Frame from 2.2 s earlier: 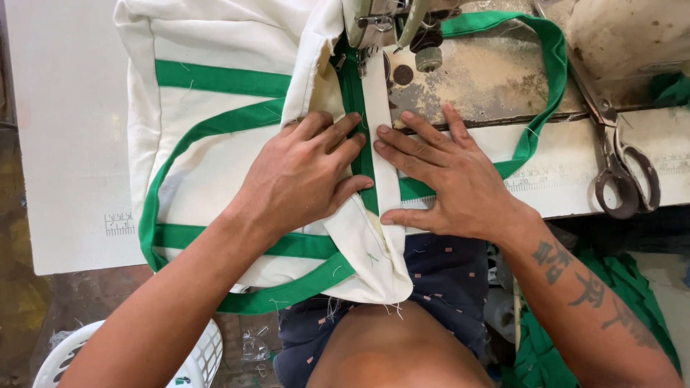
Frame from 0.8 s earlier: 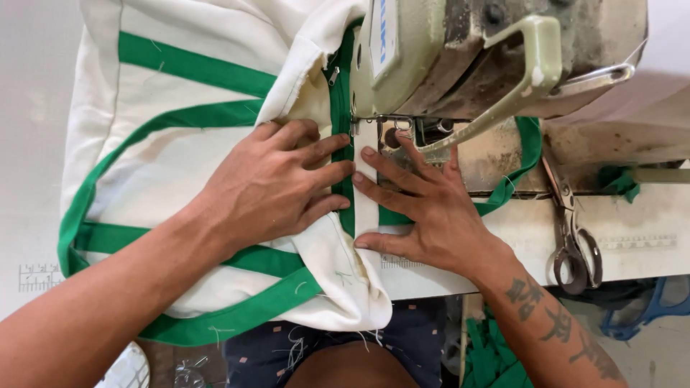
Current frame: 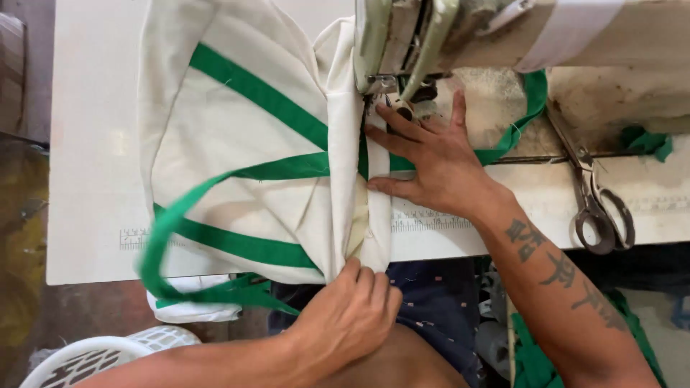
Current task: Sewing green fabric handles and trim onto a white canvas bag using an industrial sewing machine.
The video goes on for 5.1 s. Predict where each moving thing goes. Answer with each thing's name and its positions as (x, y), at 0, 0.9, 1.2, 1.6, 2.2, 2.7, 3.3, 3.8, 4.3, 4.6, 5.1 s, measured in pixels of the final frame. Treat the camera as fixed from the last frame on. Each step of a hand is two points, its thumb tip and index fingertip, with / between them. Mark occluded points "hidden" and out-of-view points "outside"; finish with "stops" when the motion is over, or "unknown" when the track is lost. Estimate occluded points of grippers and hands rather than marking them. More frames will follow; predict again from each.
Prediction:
white canvas bag with green handles: (264, 145) (272, 139) (276, 134) (273, 133) (271, 134) (266, 117) (258, 101) (254, 98) (269, 159) (261, 151) (277, 155)
left hand: (387, 301)/(380, 307) (367, 223)/(366, 218) (359, 202)/(376, 175) (360, 203)/(380, 178) (362, 211)/(380, 180) (363, 193)/(376, 166) (359, 166)/(368, 142) (359, 160)/(356, 124) (389, 246)/(399, 211) (351, 242)/(352, 171) (362, 256)/(376, 255)
right hand: (372, 183)/(368, 130) (391, 223)/(389, 218) (396, 218)/(400, 225) (383, 230)/(393, 224) (381, 212)/(378, 166) (383, 202)/(374, 157) (379, 173)/(370, 135) (380, 164)/(380, 114) (374, 291)/(360, 256) (367, 315)/(391, 286) (391, 222)/(408, 221)

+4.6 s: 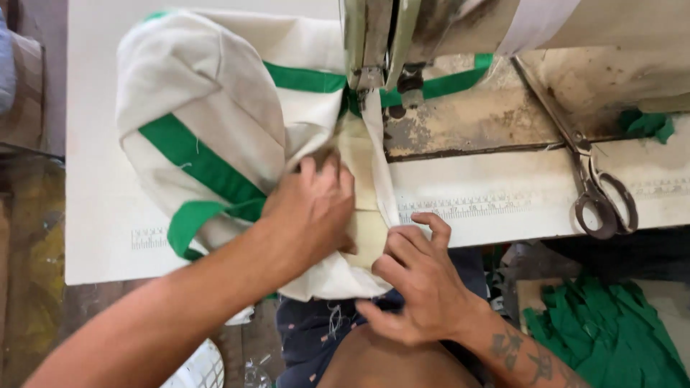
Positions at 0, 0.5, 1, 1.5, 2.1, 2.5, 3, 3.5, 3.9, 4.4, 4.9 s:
white canvas bag with green handles: (253, 145) (270, 149) (271, 147) (275, 159) (251, 132) (255, 133) (254, 132) (254, 143) (248, 134) (270, 145) (275, 139)
left hand: (348, 233)/(344, 162) (356, 244)/(369, 243) (351, 178)/(335, 167) (367, 188)/(380, 137) (329, 102)/(326, 79) (348, 129)/(349, 117) (335, 157)/(359, 124) (361, 165)/(349, 129) (353, 159)/(357, 118) (378, 258)/(370, 261) (355, 198)/(378, 190)
right hand: (361, 300)/(383, 272) (385, 211)/(403, 210) (395, 207)/(408, 217) (381, 212)/(394, 223) (373, 184)/(367, 139) (373, 184)/(367, 139) (373, 182)/(365, 138) (375, 183)/(365, 140) (375, 171)/(364, 128) (372, 159)/(372, 111) (384, 211)/(398, 201)

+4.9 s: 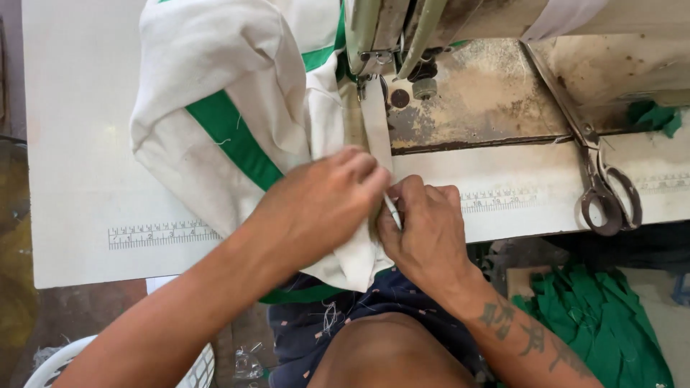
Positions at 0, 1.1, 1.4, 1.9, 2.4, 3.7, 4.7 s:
white canvas bag with green handles: (270, 135) (256, 131) (249, 115) (244, 85) (271, 61) (296, 239) (278, 225)
left hand: (355, 200)/(379, 191) (352, 207)/(377, 169) (345, 180)/(372, 146) (349, 151)/(368, 113) (284, 180)/(332, 108) (376, 209)/(382, 192) (377, 231)/(383, 175)
right hand: (384, 213)/(399, 202) (377, 206)/(374, 165) (377, 186)/(371, 143) (375, 154)/(366, 111) (400, 256)/(412, 244) (408, 272)/(424, 237) (414, 238)/(422, 254)

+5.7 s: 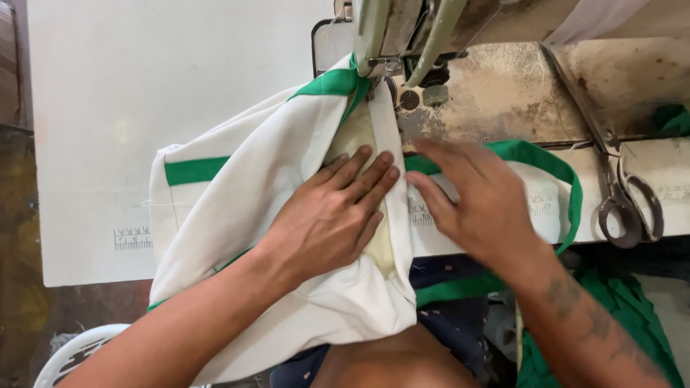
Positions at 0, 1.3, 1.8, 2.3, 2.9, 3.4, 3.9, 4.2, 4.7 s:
left hand: (383, 216)/(395, 171) (357, 177)/(370, 124) (366, 163)/(367, 128) (364, 184)/(368, 137) (357, 160)/(368, 113) (356, 237)/(294, 250) (358, 204)/(378, 165) (352, 205)/(377, 164) (338, 297)/(284, 244)
right hand: (409, 196)/(415, 160) (424, 324)/(403, 332) (384, 180)/(385, 120) (374, 190)/(370, 121) (376, 167)/(382, 92) (380, 280)/(414, 266) (388, 289)/(397, 285) (386, 199)/(386, 153) (375, 202)/(370, 143)

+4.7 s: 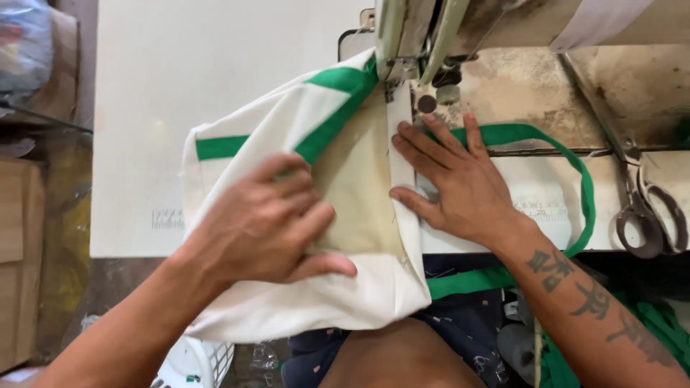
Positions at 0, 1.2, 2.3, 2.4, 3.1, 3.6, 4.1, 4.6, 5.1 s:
white canvas bag with green handles: (307, 210) (322, 224) (319, 215) (324, 217) (332, 224) (333, 216) (322, 201) (320, 208) (323, 216)
left hand: (356, 273)/(308, 224) (385, 179)/(322, 96) (329, 300)/(349, 264) (316, 282)/(349, 263) (354, 237)/(368, 251) (345, 217)/(347, 230) (365, 252)/(379, 219) (373, 256)/(392, 231) (399, 267)/(411, 260)
right hand: (395, 195)/(393, 138) (353, 141)/(336, 116) (453, 224)/(475, 210) (387, 260)/(392, 244) (371, 249)/(365, 244) (390, 318)/(393, 326) (416, 270)/(433, 273) (418, 304)/(439, 312) (418, 293)/(410, 291)

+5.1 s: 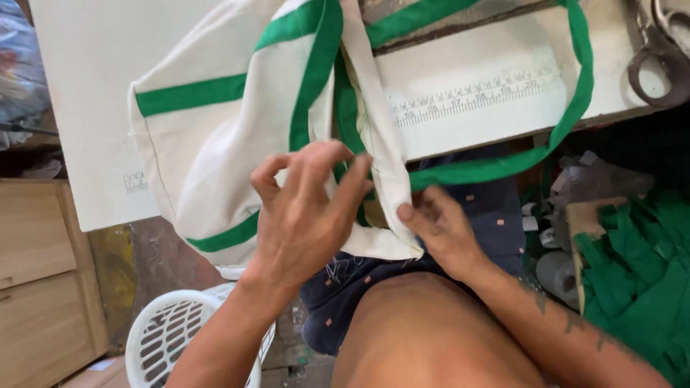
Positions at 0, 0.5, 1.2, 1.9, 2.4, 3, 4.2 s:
white canvas bag with green handles: (275, 140) (258, 149) (265, 148) (262, 148) (262, 148) (267, 141) (259, 119)
left hand: (357, 172)/(365, 158) (291, 135)/(263, 55) (327, 196)/(328, 211) (357, 204)/(343, 233) (362, 206)/(348, 222) (355, 153)/(324, 63) (372, 161)/(337, 34)
right hand: (404, 209)/(401, 213) (377, 226)/(375, 255) (389, 234)/(389, 248) (388, 232)/(392, 244) (383, 214)/(419, 244) (383, 215)/(390, 238) (362, 94)/(391, 83)

